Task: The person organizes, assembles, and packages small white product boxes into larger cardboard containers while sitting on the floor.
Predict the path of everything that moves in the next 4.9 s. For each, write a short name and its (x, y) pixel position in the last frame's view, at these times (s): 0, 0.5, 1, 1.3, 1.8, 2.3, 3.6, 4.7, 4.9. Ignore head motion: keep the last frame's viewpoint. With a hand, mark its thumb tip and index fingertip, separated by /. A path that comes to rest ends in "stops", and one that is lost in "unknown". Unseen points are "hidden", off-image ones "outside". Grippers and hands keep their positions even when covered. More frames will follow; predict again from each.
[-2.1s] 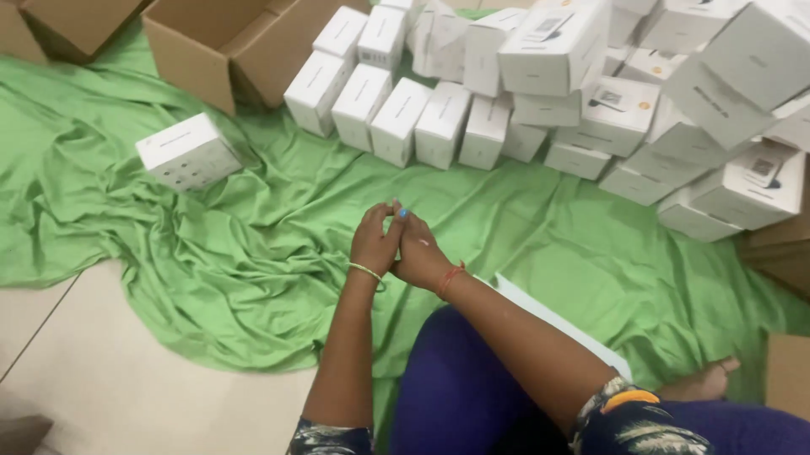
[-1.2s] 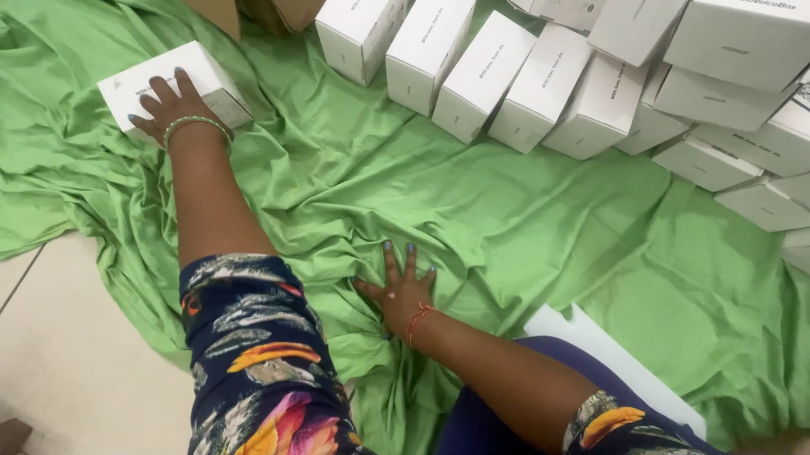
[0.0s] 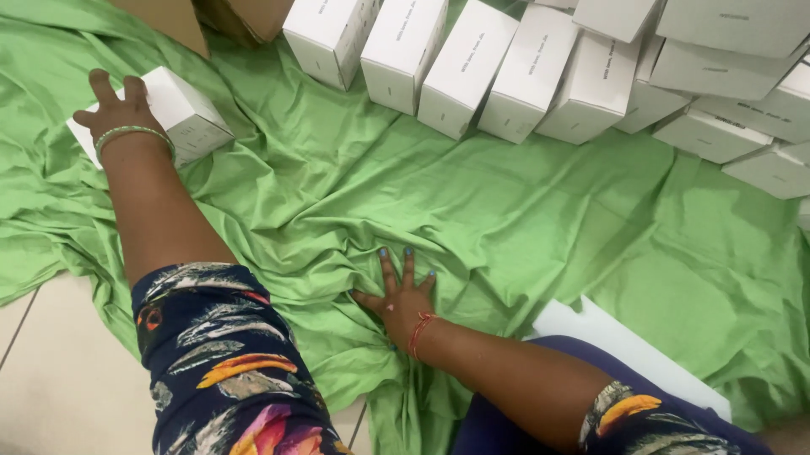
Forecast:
white product box with QR picture: (152, 120) (177, 160) (345, 385) hidden outside outside outside outside outside
left hand: (152, 153)/(133, 79) (208, 191)/(170, 134) (312, 298)/(260, 263) (541, 341)/(593, 335) (763, 337)/(690, 260) (686, 297)/(614, 253) (640, 310)/(627, 247) (659, 275)/(643, 265) (683, 286)/(678, 270)
right hand: (390, 327)/(350, 288) (388, 345)/(347, 290) (427, 279)/(430, 233) (735, 360)/(690, 303) outside (744, 325)/(707, 309) outside/(788, 325) (747, 340)/(747, 305) (807, 334)/(774, 304)

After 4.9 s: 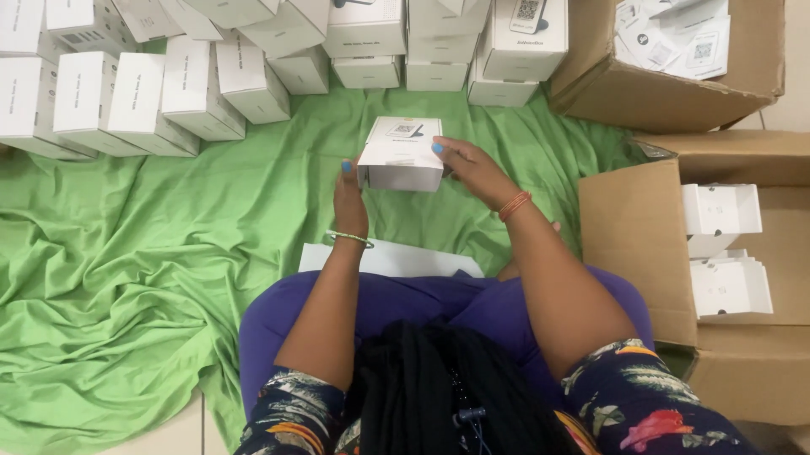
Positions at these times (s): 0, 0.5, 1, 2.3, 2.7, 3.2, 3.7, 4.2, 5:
white product box with QR picture: (401, 153) (405, 155) (406, 155) (410, 164) (409, 159) (414, 146) (417, 166) (411, 132) (348, 23)
left hand: (341, 164)/(366, 153) (365, 167)/(365, 153) (368, 171)/(369, 155) (386, 172)/(363, 156) (378, 168)/(347, 147) (372, 171)/(376, 164) (402, 183)/(388, 181) (385, 161)/(374, 152) (338, 130)/(293, 88)
right hand: (438, 152)/(430, 142) (447, 176)/(435, 133) (442, 182)/(428, 131) (430, 168)/(451, 124) (424, 170)/(433, 131) (453, 142)/(453, 134) (438, 180)/(452, 159) (440, 165)/(458, 133) (405, 65)/(404, 50)

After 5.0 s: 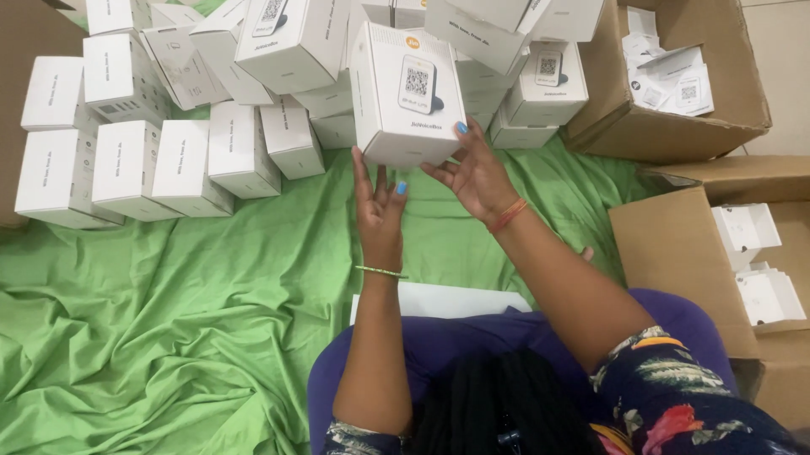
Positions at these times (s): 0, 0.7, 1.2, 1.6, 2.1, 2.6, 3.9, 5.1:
white product box with QR picture: (408, 95) (380, 64) (376, 55) (374, 53) (394, 54) (381, 28) stops
left hand: (400, 187)/(354, 152) (398, 186)/(360, 146) (396, 185)/(364, 147) (399, 188)/(369, 152) (403, 187)/(372, 152) (402, 189)/(372, 153) (394, 156)/(384, 134) (329, 205)/(319, 199)
right hand: (462, 128)/(450, 114) (432, 84)/(423, 77) (424, 65)/(421, 55) (420, 45)/(412, 47) (408, 74)/(410, 67) (452, 90)/(464, 49) (437, 152)/(432, 131) (432, 166)/(424, 135)

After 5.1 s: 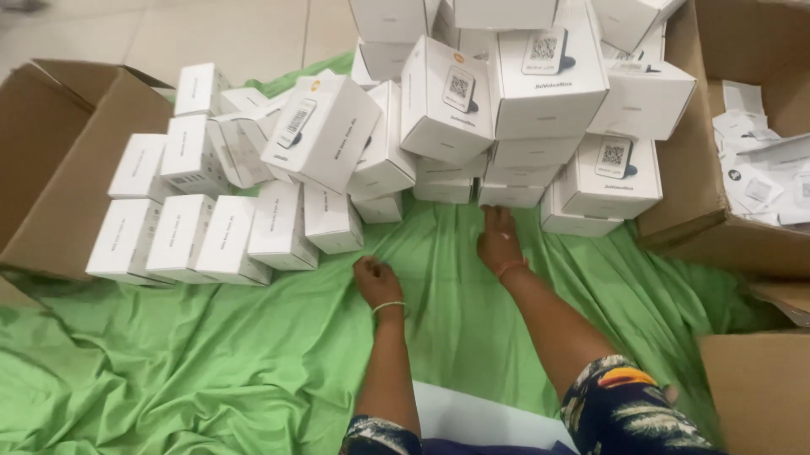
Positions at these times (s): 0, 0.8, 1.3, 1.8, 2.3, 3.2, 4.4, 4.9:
white product box with QR picture: (321, 130) (321, 130) (321, 130) (296, 195) (322, 173) (448, 136) (467, 112) (467, 112)
white product box: (282, 225) (288, 216) hidden hidden hidden (295, 205) stops
white product box: (332, 220) (332, 222) (348, 225) (336, 211) stops
left hand: (380, 265)/(371, 259) (346, 251)/(287, 243) (348, 247)/(298, 239) (271, 248)/(271, 241) (323, 231)/(296, 213) (431, 213)/(390, 163) (424, 211)/(388, 168) (404, 208)/(371, 173)
right hand: (486, 237)/(481, 206) (399, 250)/(366, 234) (423, 275)/(393, 251) (411, 268)/(425, 219) (343, 232)/(392, 167) (436, 185)/(435, 154) (532, 150)/(537, 106) (534, 150)/(538, 105)

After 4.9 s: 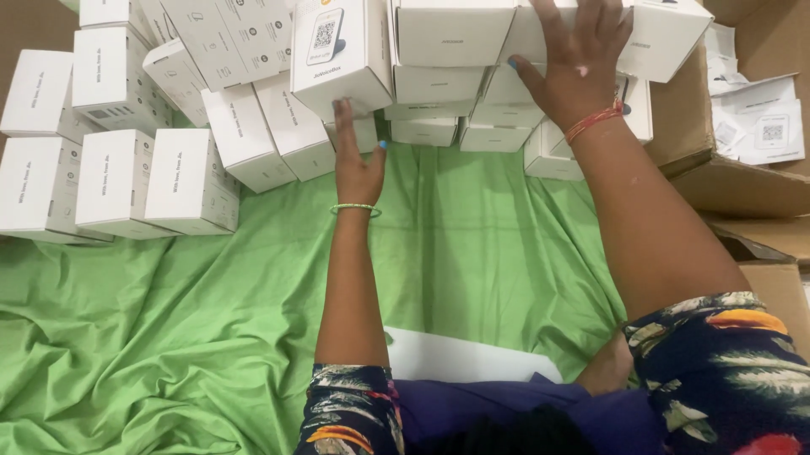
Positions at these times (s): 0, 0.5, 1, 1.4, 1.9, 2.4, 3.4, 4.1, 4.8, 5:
cardboard carton with stacked white trays: (775, 291) (775, 291) (775, 291) (775, 291) outside outside outside stops
left hand: (379, 142)/(339, 98) (431, 160)/(365, 101) (495, 244)/(463, 180) (611, 322)/(623, 259) outside (773, 409)/outside outside outside outside outside
right hand: (528, 71)/(540, 12) (549, 73)/outside outside outside outside outside outside outside outside outside

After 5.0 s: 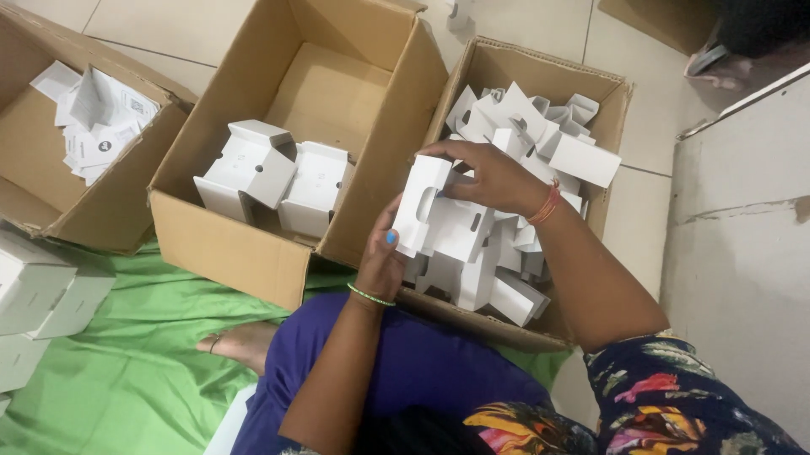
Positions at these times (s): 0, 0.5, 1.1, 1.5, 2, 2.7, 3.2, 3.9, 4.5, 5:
cardboard carton full of loose white inserts: (516, 193) (516, 193) (516, 193) (516, 193) (516, 193) (511, 191) (512, 198) (511, 210) (503, 210) (503, 210)
folded white cardboard insert: (413, 221) (428, 238) (440, 225) (458, 218) hidden hidden hidden hidden hidden hidden
white cardboard insert with slot: (433, 209) (416, 217) (425, 198) (460, 207) (424, 201) stops
left hand: (393, 231)/(409, 195) (380, 227)/(404, 201) (394, 238)/(403, 199) (438, 247)/(409, 183) (355, 222)/(339, 175) (351, 241)/(335, 240) (358, 250)/(345, 238) (343, 241)/(337, 241) (353, 266)/(333, 251) (339, 248)/(326, 233)
right hand: (441, 192)/(420, 156) (423, 207)/(409, 171) (449, 188)/(441, 152) (481, 207)/(451, 156) (418, 281)/(409, 234) (442, 304)/(433, 278) (423, 293)/(420, 268) (418, 288)/(425, 273) (359, 217)/(347, 185) (342, 229)/(338, 228)

